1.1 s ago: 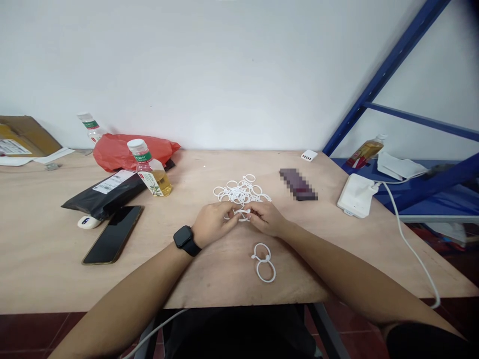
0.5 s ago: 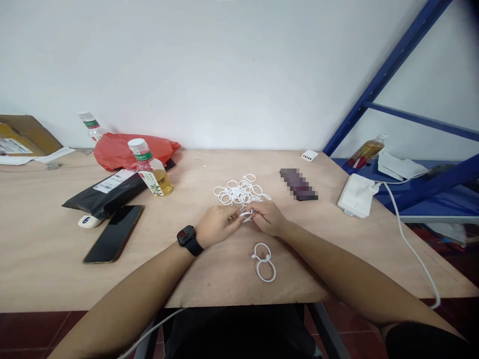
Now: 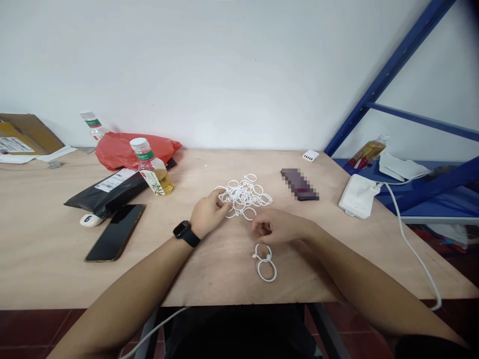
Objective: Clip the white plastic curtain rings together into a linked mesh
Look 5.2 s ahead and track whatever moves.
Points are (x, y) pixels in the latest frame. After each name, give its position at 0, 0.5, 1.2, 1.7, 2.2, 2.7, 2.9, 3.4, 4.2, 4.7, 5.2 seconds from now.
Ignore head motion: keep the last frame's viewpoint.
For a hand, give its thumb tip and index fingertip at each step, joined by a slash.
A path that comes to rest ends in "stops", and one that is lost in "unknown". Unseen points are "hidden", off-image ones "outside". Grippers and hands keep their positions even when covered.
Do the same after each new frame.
pile of white curtain rings: (243, 194) (243, 194) (243, 194) (243, 194) (243, 194) (243, 194) (243, 194) (243, 194) (240, 199) (238, 195) (239, 181)
white plastic curtain ring: (266, 270) (249, 221) (242, 216) (239, 216) (250, 214) hidden hidden hidden hidden hidden hidden
white plastic curtain ring: (263, 251) (263, 251) (263, 251) (263, 251) (260, 256) (249, 224) (245, 220) (241, 222) hidden hidden hidden
left hand: (230, 203)/(227, 191) (244, 220)/(244, 220) (234, 216)/(247, 212) (232, 214)/(244, 215) (227, 202)/(230, 193) (240, 212)/(246, 209) (243, 215)/(247, 218) (235, 221)/(241, 224) (238, 221)/(224, 189) (241, 214)/(227, 184) (243, 196)/(231, 172)
right hand: (262, 241)/(256, 237) (252, 215)/(250, 215) (249, 217)/(247, 217) (246, 220)/(246, 223) (251, 254)/(258, 241) (249, 219)/(248, 222) (247, 214)/(246, 217) (243, 220)/(242, 226) (243, 214)/(246, 186) (239, 210)/(241, 183) (238, 191)/(240, 172)

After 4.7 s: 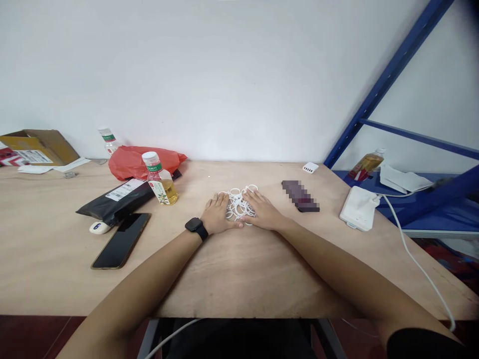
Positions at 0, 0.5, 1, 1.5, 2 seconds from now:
pile of white curtain rings: (239, 204) (241, 192) stops
left hand: (242, 223)/(229, 194) (245, 206)/(233, 183) (243, 206)/(231, 186) (240, 206)/(237, 197) (241, 215)/(243, 213)
right hand: (241, 219)/(242, 194) (240, 201)/(241, 182) (249, 195)/(247, 191) (245, 188)/(243, 188) (243, 213)/(237, 215)

